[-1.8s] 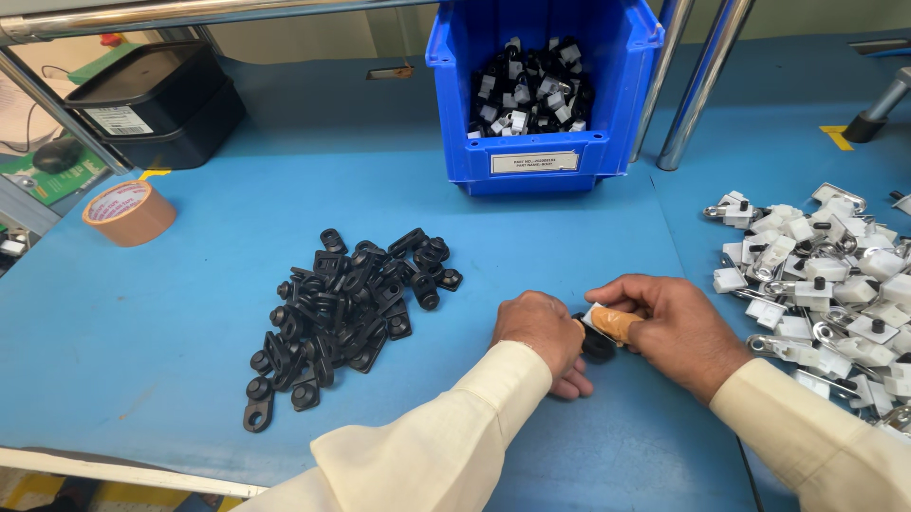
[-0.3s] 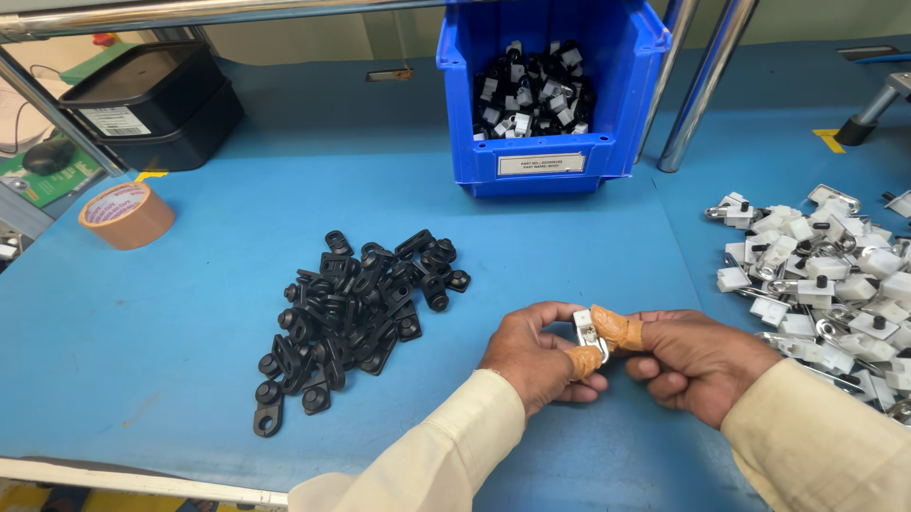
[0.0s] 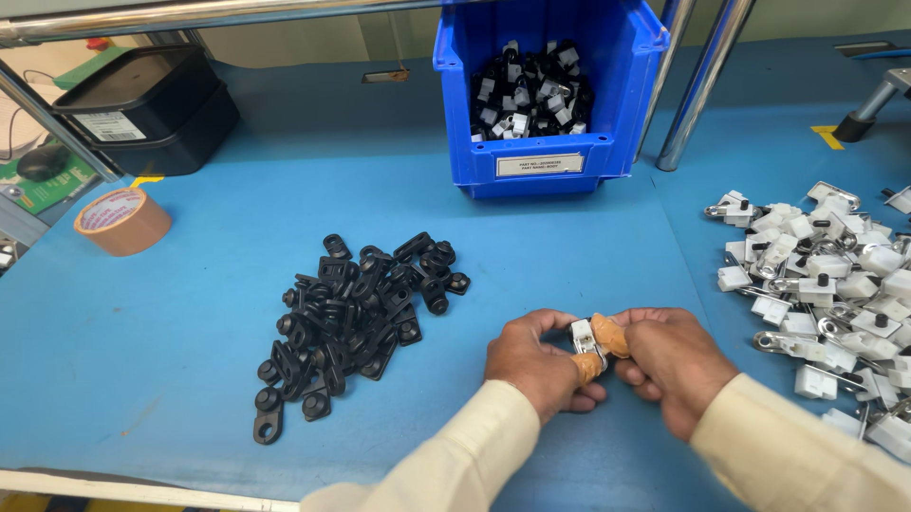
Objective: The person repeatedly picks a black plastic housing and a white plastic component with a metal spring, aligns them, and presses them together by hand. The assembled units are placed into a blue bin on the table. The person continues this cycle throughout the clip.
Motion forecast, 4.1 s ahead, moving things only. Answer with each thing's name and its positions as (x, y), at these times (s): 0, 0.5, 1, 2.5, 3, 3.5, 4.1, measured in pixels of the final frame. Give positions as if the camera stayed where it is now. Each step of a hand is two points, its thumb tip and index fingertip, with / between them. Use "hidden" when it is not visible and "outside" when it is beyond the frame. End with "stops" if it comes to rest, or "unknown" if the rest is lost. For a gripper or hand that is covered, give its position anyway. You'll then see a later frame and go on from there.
black plastic housing: (589, 346) (588, 333) (585, 333) (592, 300) (586, 311) (596, 331) (605, 335)
white plastic component with metal spring: (584, 337) (580, 331) (577, 334) (594, 305) (586, 315) (602, 334) (611, 339)
left hand: (595, 360)/(582, 327) (588, 359)/(580, 319) (586, 353)/(569, 318) (582, 331)/(589, 323) (580, 338)/(582, 331) (599, 353)/(589, 347) (614, 359)/(593, 351)
right hand: (626, 340)/(604, 336) (625, 365)/(612, 349) (626, 334)/(608, 346) (632, 330)/(618, 328) (638, 325)/(610, 330) (640, 326)/(618, 319) (627, 299)/(617, 320)

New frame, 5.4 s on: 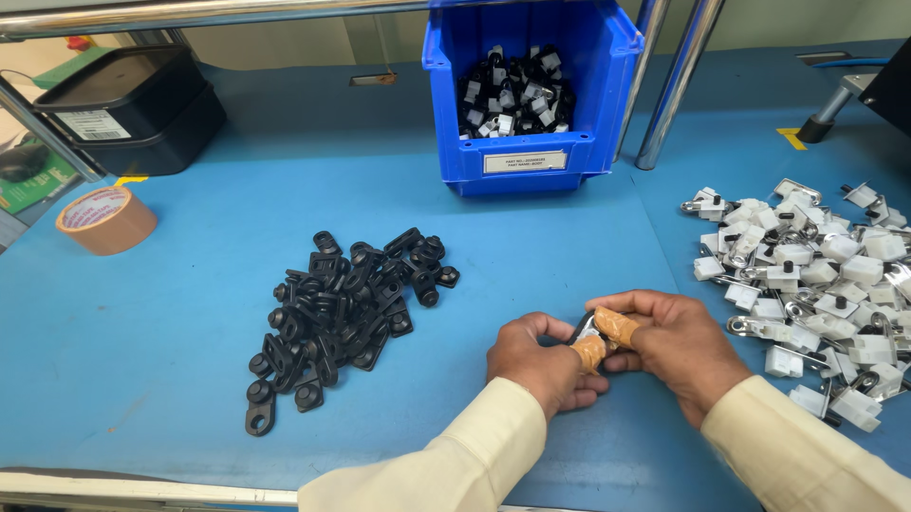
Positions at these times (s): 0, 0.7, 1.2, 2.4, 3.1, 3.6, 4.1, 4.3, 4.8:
black plastic housing: (426, 290) (426, 290) hidden (517, 349) (522, 350) (522, 352) (521, 356) (542, 353) (543, 356)
white plastic component with metal spring: (707, 267) (707, 267) (707, 267) (650, 304) (597, 319) (581, 308) (555, 308) (554, 303) (548, 328)
left hand: (593, 346)/(575, 340) (571, 357)/(560, 333) (435, 296)/(428, 266) (498, 346)/(508, 323) (500, 352)/(506, 328) (501, 353)/(506, 331) (508, 351)/(500, 345) (518, 347)/(516, 347) (522, 352)/(510, 345)
right hand: (611, 320)/(592, 309) (598, 294)/(588, 300) (645, 318)/(637, 305) (670, 325)/(650, 304) (621, 323)/(618, 300) (595, 316)/(595, 292) (573, 329)/(569, 290) (558, 318)/(564, 291) (569, 348)/(556, 307)

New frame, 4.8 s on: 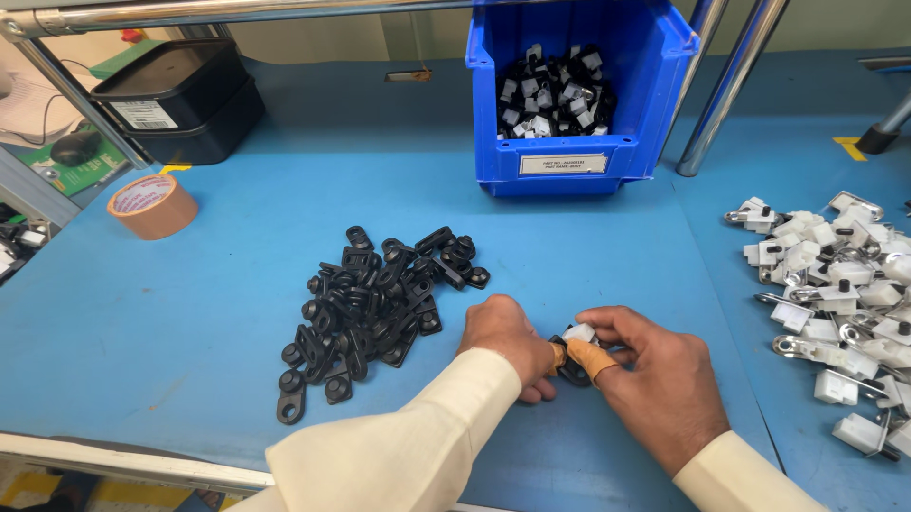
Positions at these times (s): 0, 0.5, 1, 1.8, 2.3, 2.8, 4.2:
black plastic housing: (569, 363) (562, 363) (562, 359) (556, 359) (563, 351) (561, 345) (570, 356)
white plastic component with metal spring: (579, 336) (567, 339) (565, 340) (565, 333) (573, 349) (573, 353) (570, 360)
left hand: (546, 356)/(534, 349) (531, 347)/(539, 351) (542, 355)/(532, 354) (533, 344)/(548, 357) (554, 383)/(554, 346) (550, 372)/(557, 357) (573, 391)/(562, 354)
right hand: (595, 356)/(584, 313) (571, 357)/(568, 320) (578, 353)/(569, 324) (563, 341)/(560, 320) (582, 328)/(569, 323) (586, 332)/(576, 329) (606, 366)/(582, 360)

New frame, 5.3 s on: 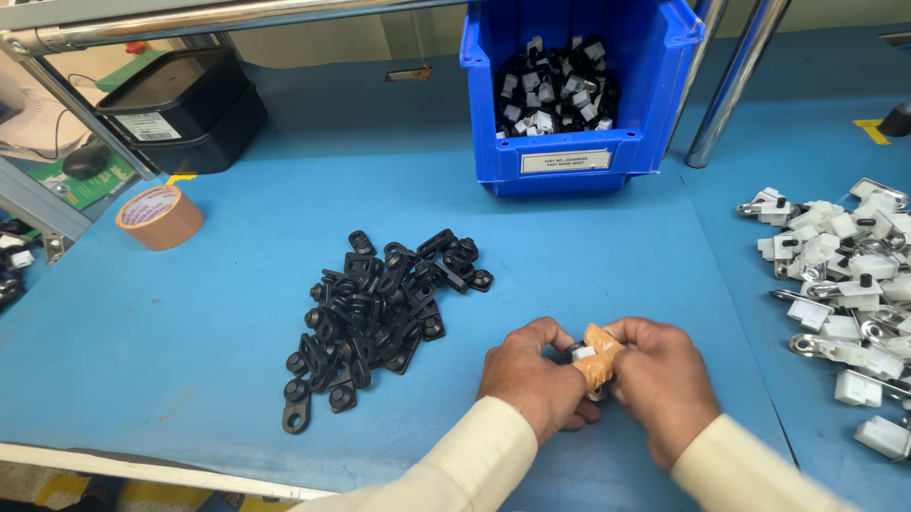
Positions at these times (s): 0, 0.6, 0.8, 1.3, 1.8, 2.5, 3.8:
black plastic housing: (584, 364) (587, 360) (593, 361) (606, 385) (600, 368) (602, 357) (614, 356)
white plastic component with metal spring: (584, 354) (595, 364) (600, 367) (605, 372) (601, 372) (601, 354) (612, 357)
left hand: (584, 374)/(577, 355) (578, 400)/(587, 350) (590, 413)/(590, 350) (608, 383)/(606, 350) (580, 401)/(594, 357) (581, 383)/(594, 349) (586, 366)/(593, 354)
right hand: (605, 356)/(587, 352) (616, 356)/(606, 336) (623, 351)/(613, 337) (624, 353)/(626, 338) (631, 380)/(631, 354) (643, 375)/(617, 361) (661, 327)/(632, 344)

